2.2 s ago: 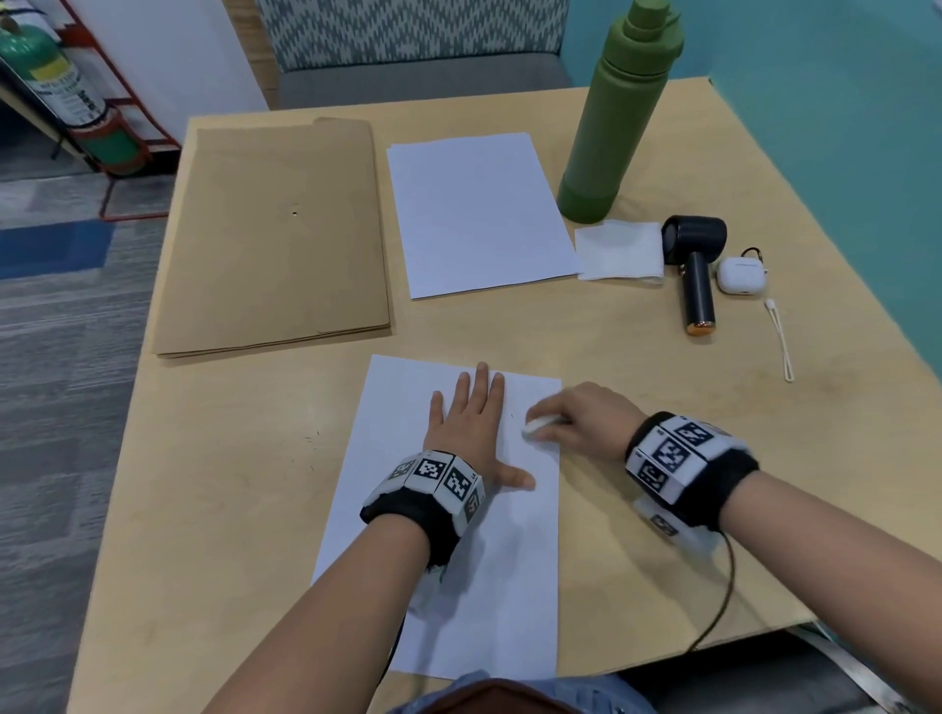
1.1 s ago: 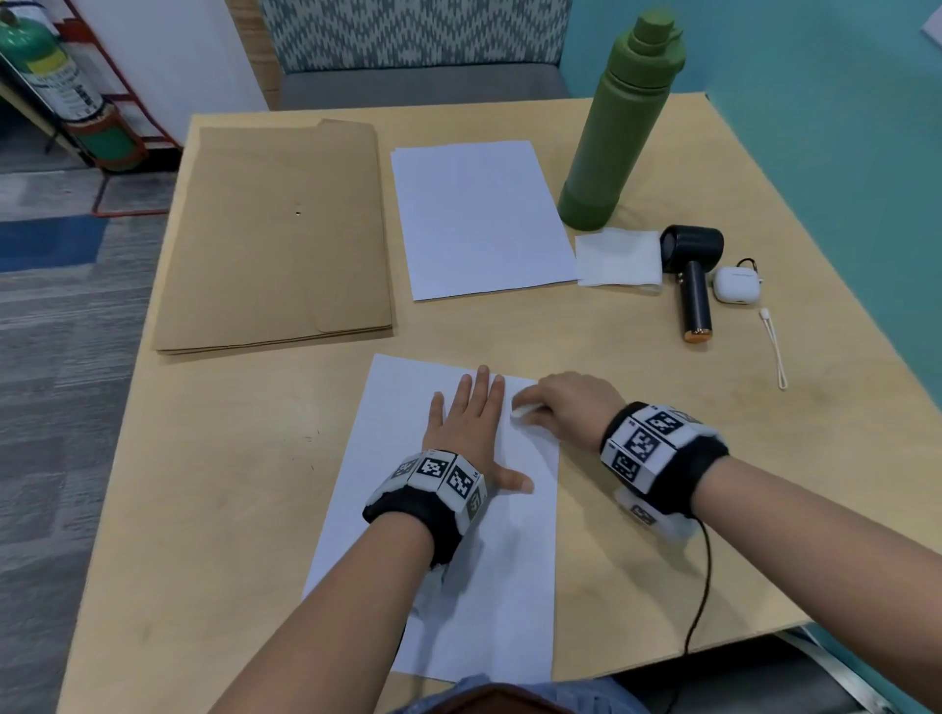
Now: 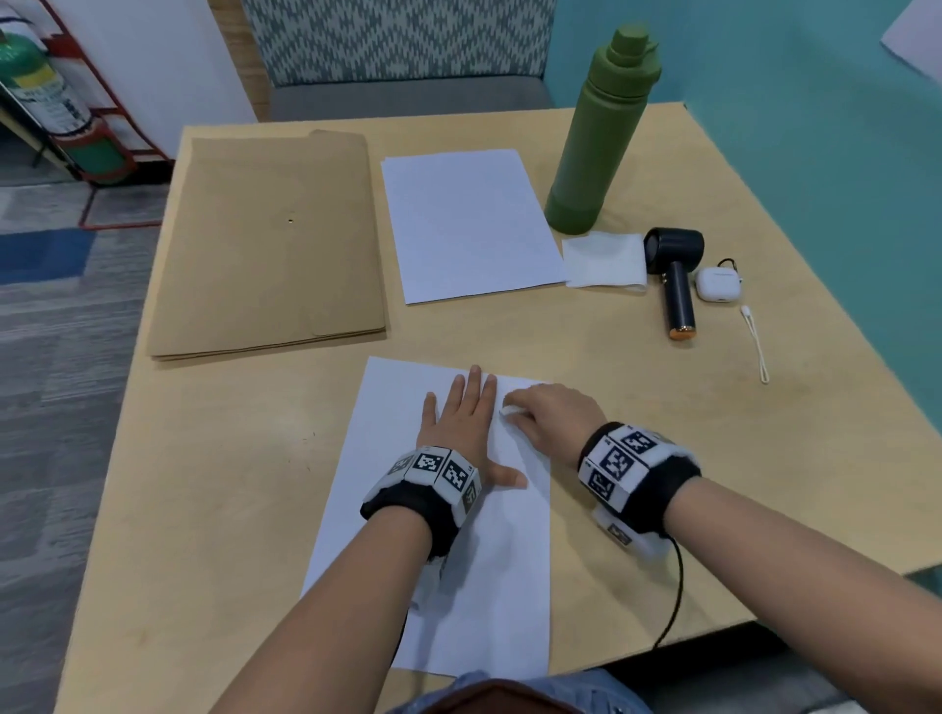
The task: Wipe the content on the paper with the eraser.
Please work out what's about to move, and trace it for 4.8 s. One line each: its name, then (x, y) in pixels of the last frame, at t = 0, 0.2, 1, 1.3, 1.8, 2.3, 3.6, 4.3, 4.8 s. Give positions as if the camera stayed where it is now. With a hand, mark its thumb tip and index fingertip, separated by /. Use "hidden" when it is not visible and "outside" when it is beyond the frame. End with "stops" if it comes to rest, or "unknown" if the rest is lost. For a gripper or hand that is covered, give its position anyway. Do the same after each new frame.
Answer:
small white eraser: (511, 411) (521, 448) (528, 471) (517, 434) (538, 473) (540, 451) (513, 391) (497, 428) (573, 420)
left hand: (525, 479)/(490, 374) (525, 483)/(488, 374) (525, 496)/(489, 375) (522, 494)/(493, 376) (525, 497)/(493, 375) (523, 495)/(492, 375) (510, 491)/(485, 371) (509, 488)/(483, 370) (521, 465)/(478, 359)
right hand: (512, 414)/(509, 419) (518, 450)/(508, 446) (525, 477)/(514, 464) (511, 443)/(501, 430) (524, 480)/(515, 470) (527, 453)/(521, 450) (507, 391)/(495, 389) (498, 425)/(487, 415) (563, 420)/(552, 416)

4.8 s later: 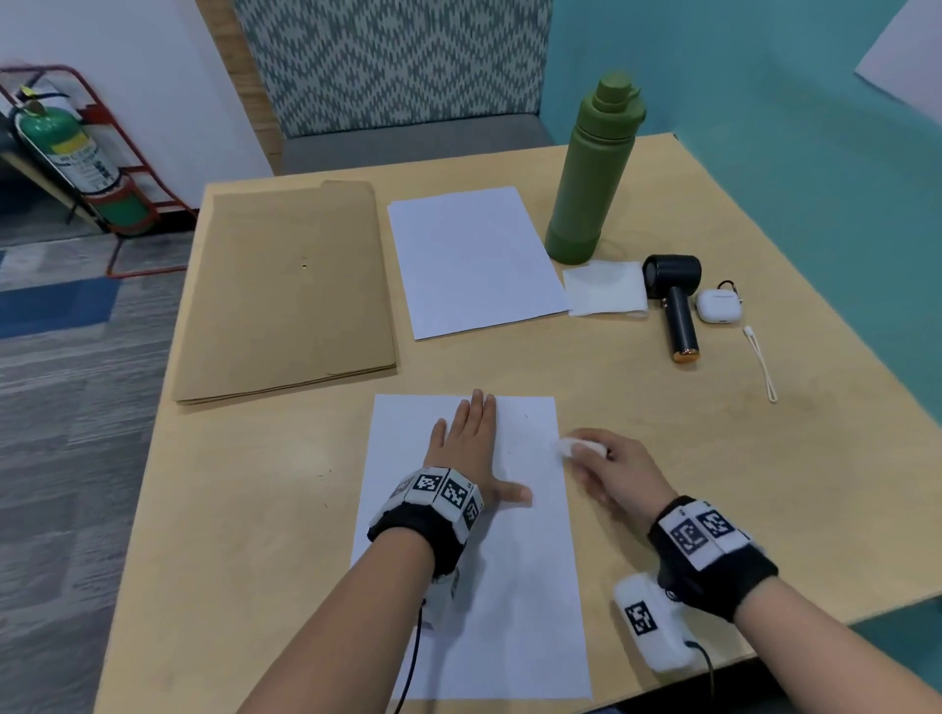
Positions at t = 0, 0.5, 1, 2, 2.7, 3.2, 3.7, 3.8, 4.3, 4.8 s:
small white eraser: (583, 448) (498, 496) (482, 457) (524, 462) (497, 478) (504, 463) (517, 524) (501, 505) (490, 485) (509, 513)
white paper sheet with faint pencil marks: (468, 530) (471, 533) (471, 534) (477, 507) stops
left hand: (533, 494)/(487, 391) (459, 540)/(424, 430) (460, 541)/(426, 432) (512, 549)/(480, 432) stops
right hand: (573, 448)/(562, 444) (492, 477)/(482, 491) (475, 437)/(461, 448) (523, 457)/(511, 448) (490, 478)/(482, 466) (494, 467)/(487, 455) (512, 528)/(498, 517) (501, 506)/(487, 494) (488, 484)/(473, 478) (507, 515)/(493, 508)

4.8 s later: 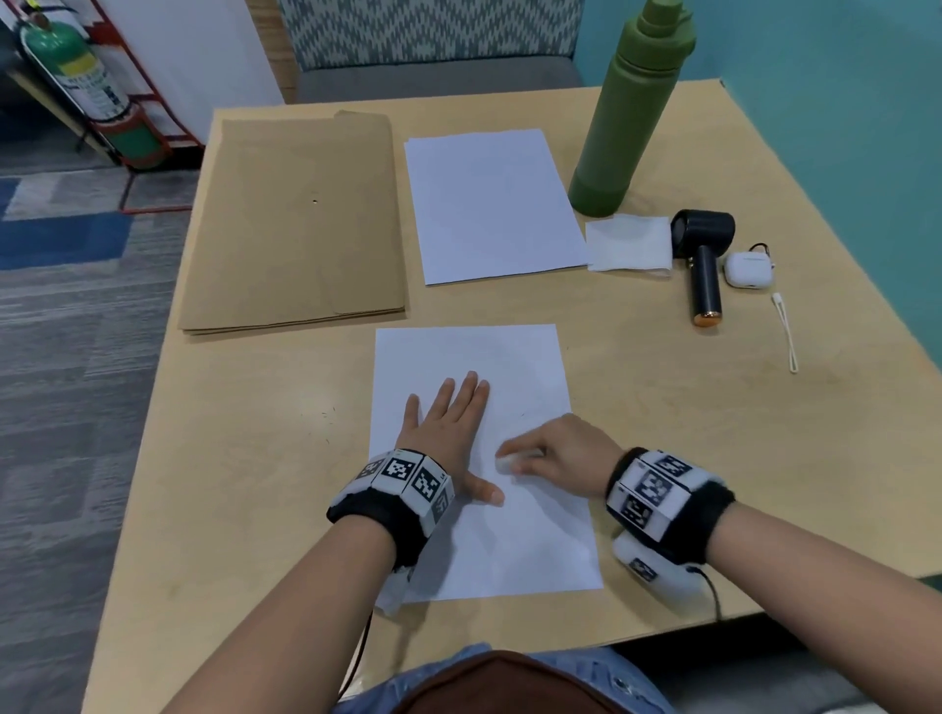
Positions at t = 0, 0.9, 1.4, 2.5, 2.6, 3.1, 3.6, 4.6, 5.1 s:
small white eraser: (511, 462) (524, 440) (528, 464) (536, 407) (536, 405) (539, 479) (537, 460) (526, 391) (540, 415)
left hand: (507, 501)/(482, 380) (504, 500)/(484, 380) (506, 499)/(484, 380) (505, 498)/(483, 379) (503, 499)/(484, 380) (527, 498)/(509, 380) (525, 494)/(507, 378) (525, 491)/(500, 369) (523, 494)/(516, 382)
right hand: (509, 464)/(495, 456) (516, 445)/(506, 432) (519, 464)/(508, 454) (522, 416)/(518, 402) (526, 408)/(523, 394) (531, 481)/(519, 463) (534, 463)/(524, 450) (516, 396)/(512, 384) (529, 418)/(522, 402)

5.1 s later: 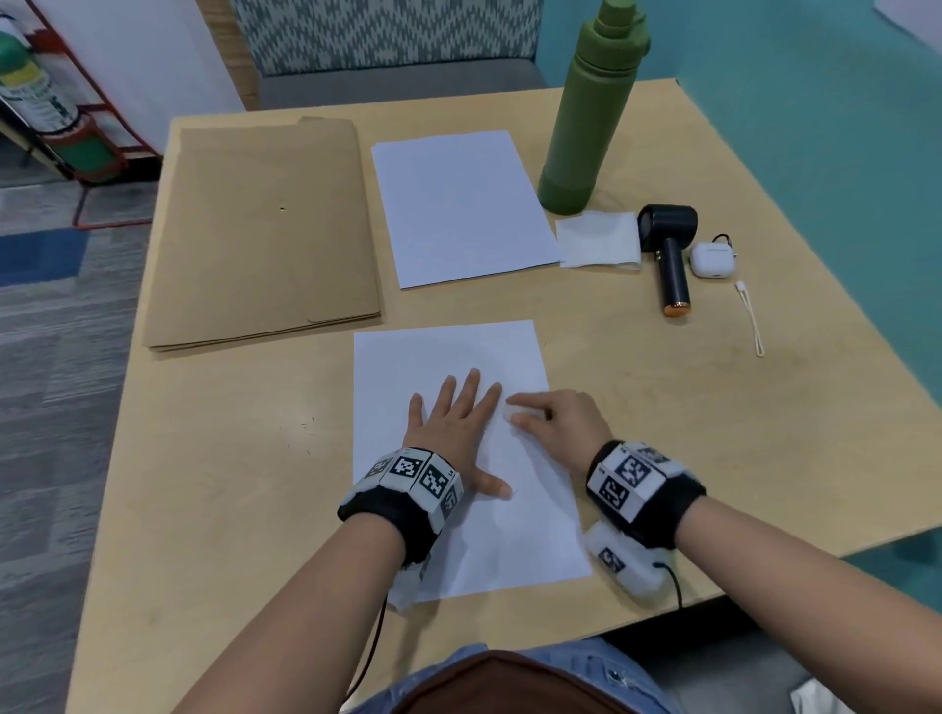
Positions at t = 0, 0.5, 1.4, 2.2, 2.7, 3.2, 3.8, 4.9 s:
small white eraser: (521, 412) (522, 446) (514, 429) (511, 431) (525, 479) (519, 393) (529, 442) (519, 398)
left hand: (509, 492)/(496, 381) (508, 502)/(497, 381) (495, 524)/(498, 387) (496, 520)/(496, 386) (496, 521)/(496, 385) (508, 502)/(495, 383) stops
right hand: (511, 416)/(503, 400) (517, 451)/(506, 438) (511, 433)/(500, 418) (504, 434)/(494, 419) (521, 483)/(507, 466) (517, 395)/(508, 386) (529, 441)/(517, 431) (517, 399)/(508, 390)

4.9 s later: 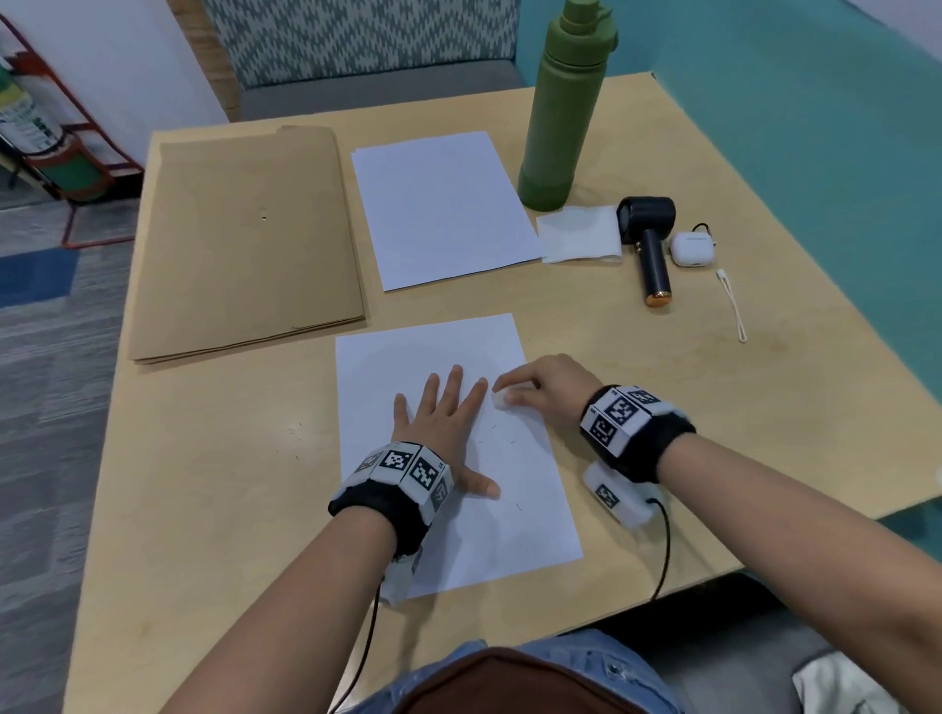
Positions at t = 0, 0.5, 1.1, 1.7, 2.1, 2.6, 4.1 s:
small white eraser: (505, 395) (495, 392) (491, 443) (527, 477) (535, 472) (531, 469) (495, 391)
right hand: (502, 396)/(494, 387) (493, 392)/(485, 384) (487, 447)/(477, 435) (525, 480)/(511, 469) (533, 475)/(520, 463) (529, 469)/(518, 458) (483, 394)/(480, 382)

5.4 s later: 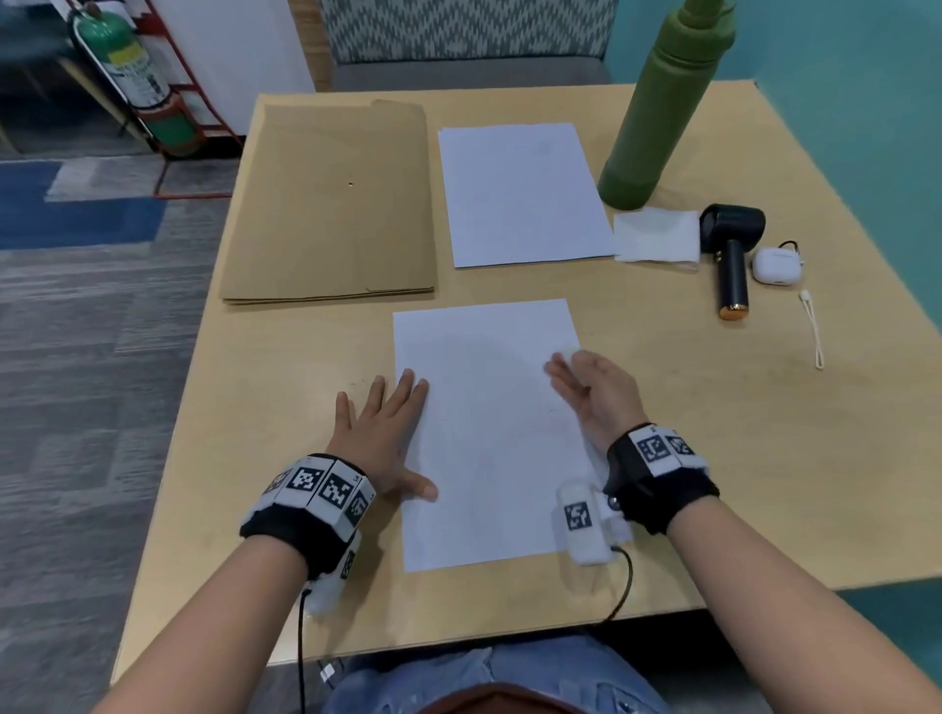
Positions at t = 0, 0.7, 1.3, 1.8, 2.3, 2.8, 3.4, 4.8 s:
small white eraser: (568, 361) (520, 399) (437, 440) (453, 392) (428, 419) (436, 419) (471, 396) (508, 375)
left hand: (445, 498)/(421, 377) (449, 486)/(421, 366) (445, 501)/(419, 376) (442, 500)/(419, 376) (443, 500)/(418, 375) (443, 499)/(417, 375) (443, 501)/(419, 376) (435, 453)/(361, 399)
right hand: (570, 355)/(567, 354) (521, 395)/(517, 396) (435, 433)/(432, 427) (451, 385)/(451, 382) (435, 405)/(431, 410) (443, 407)/(439, 411) (480, 387)/(474, 392) (511, 370)/(498, 372)

